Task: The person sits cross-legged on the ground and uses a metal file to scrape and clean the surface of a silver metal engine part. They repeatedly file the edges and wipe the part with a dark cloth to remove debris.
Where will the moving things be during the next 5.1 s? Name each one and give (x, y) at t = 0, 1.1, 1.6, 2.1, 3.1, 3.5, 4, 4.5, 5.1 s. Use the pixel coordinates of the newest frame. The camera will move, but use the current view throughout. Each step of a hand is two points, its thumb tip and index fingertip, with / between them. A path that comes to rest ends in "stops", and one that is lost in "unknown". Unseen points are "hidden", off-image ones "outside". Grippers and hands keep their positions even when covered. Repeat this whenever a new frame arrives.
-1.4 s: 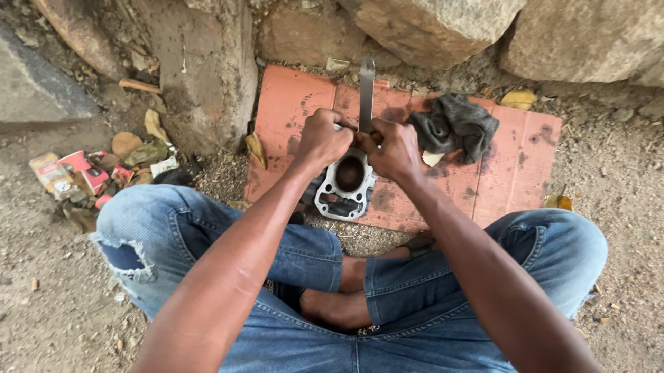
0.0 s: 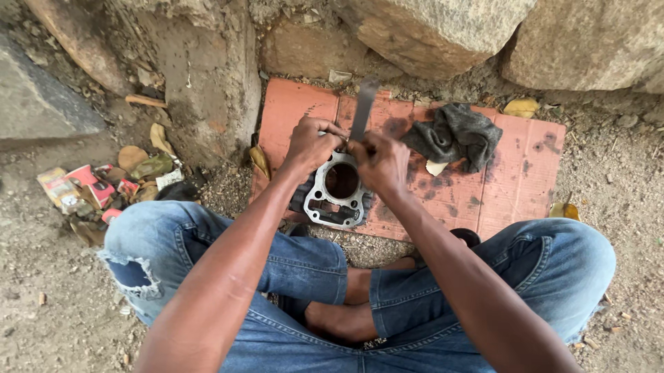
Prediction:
silver metal engine cylinder block: (338, 189) (323, 183) (325, 182) (323, 180) (322, 186) stops
flat metal file: (363, 112) (382, 108) (371, 136) (371, 140) stops
left hand: (340, 140)/(345, 138) (329, 130)/(332, 132) (332, 137)/(338, 133) (329, 133)/(336, 129) (328, 141)/(339, 129) (328, 138)/(336, 131) (327, 145)/(337, 131) (323, 142)/(331, 135) (325, 137)/(335, 121)
right hand: (356, 146)/(358, 145) (349, 130)/(358, 136) (349, 138)/(351, 138) (341, 136)/(348, 136) (342, 146)/(350, 145) (341, 143)/(344, 141) (340, 142)/(344, 137) stops

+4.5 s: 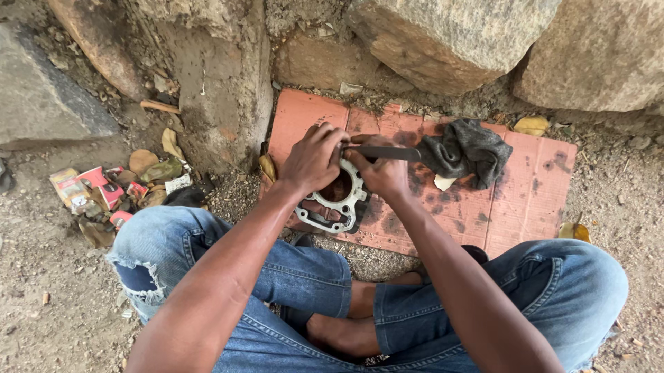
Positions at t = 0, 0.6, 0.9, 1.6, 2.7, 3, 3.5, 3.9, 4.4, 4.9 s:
flat metal file: (385, 152) (388, 155) (385, 159) (382, 151) (422, 145) (409, 145) (393, 130) (406, 133) (403, 135) (407, 140)
left hand: (335, 152)/(343, 146) (337, 148)/(348, 133) (342, 151)/(347, 133) (342, 156)/(345, 133) (340, 147)/(344, 136) (354, 151)/(347, 138) (355, 149)/(340, 149) (355, 147)/(344, 142) stops
right hand: (350, 154)/(354, 146) (352, 152)/(358, 144) (350, 156)/(352, 147) (356, 146)/(358, 135) (390, 153)/(391, 154) (380, 163)/(391, 156) (373, 150)/(380, 150) (376, 148)/(380, 155) (367, 155)/(371, 157) (375, 147)/(377, 151)

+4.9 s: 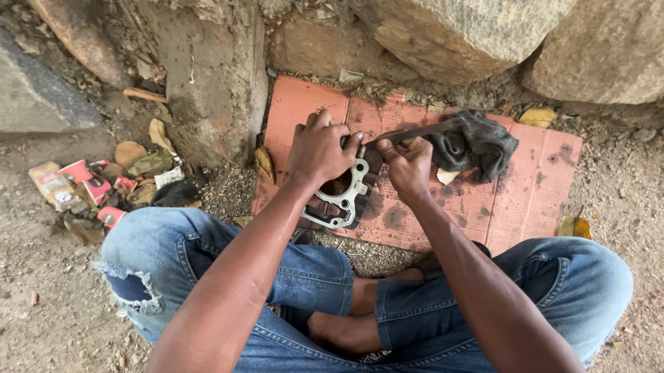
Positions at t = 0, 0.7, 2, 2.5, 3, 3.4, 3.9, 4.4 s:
flat metal file: (411, 134) (419, 140) (408, 119) (404, 131) (396, 141) (426, 120) (417, 139) (417, 151)
right hand: (378, 140)/(380, 144) (375, 149)/(376, 153) (388, 132)/(388, 142) (378, 142)/(394, 151) (374, 147)/(383, 148) (401, 132)/(402, 140) (400, 131)/(401, 143) (393, 140)/(397, 154)

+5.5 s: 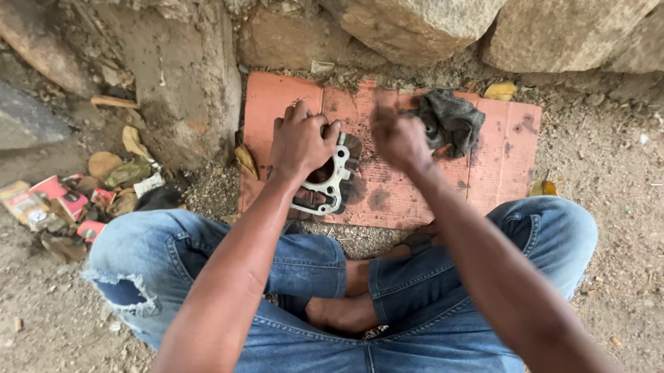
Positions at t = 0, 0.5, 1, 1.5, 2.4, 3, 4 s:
flat metal file: (385, 112) (379, 123) (357, 132) stops
dark gray cloth: (450, 120) (450, 120) (424, 118) (336, 120) (444, 110) (449, 115) (449, 115)
small beige piece of sandpaper: (425, 149) (425, 149) (425, 149) (425, 149) (425, 149) (412, 174) (361, 144)
left hand: (338, 127)/(324, 123) (336, 127)/(327, 122) (336, 127)/(320, 124) (320, 104)/(317, 110) (326, 119)/(311, 124) (326, 120)/(310, 124) (327, 116)/(317, 118)
right hand: (375, 119)/(381, 138) (374, 120)/(379, 127) (424, 119)/(447, 93) (335, 145)/(328, 133) (457, 129)/(456, 100) (398, 165)/(401, 157) (343, 138)/(353, 140)

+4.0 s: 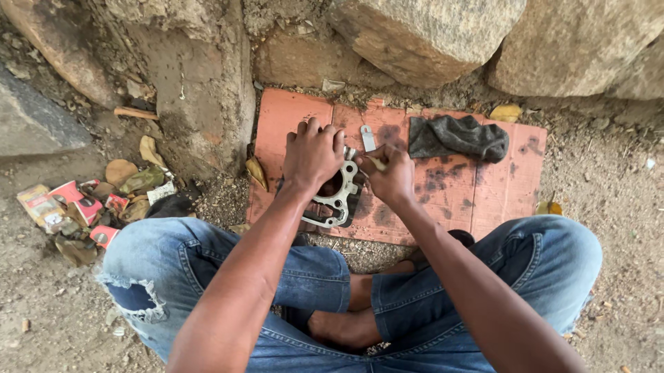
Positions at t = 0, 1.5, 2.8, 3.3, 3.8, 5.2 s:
small beige piece of sandpaper: (376, 163) (359, 153) (364, 154) (375, 139) (362, 169) hidden
left hand: (343, 135)/(332, 136) (344, 134)/(334, 135) (342, 135)/(336, 132) (343, 136)/(334, 138) (343, 134)/(331, 137) (325, 130)/(316, 135)
right hand: (356, 156)/(366, 158) (375, 143)/(367, 144) (367, 136)/(379, 143) (379, 123)/(386, 149) (367, 150)/(374, 175) (369, 170)/(378, 190)

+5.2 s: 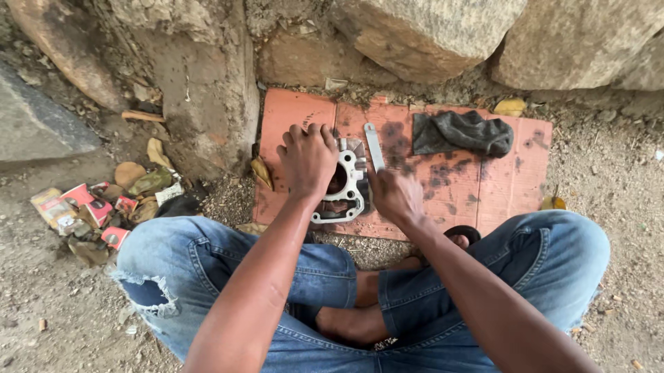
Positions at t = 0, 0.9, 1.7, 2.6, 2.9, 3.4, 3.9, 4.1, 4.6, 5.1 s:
small beige piece of sandpaper: hidden (364, 185) (375, 209) (361, 160) (367, 167) (356, 153) (356, 147) (360, 158) (365, 153) (366, 147)
right hand: (371, 169)/(380, 188) (363, 173)/(374, 183) (364, 189)/(375, 197) (362, 145)/(370, 160) (360, 150)/(371, 161) (359, 140)/(362, 152) (359, 134)/(363, 147) (358, 135)/(367, 148) (357, 137)/(365, 145) (354, 139)/(363, 148)

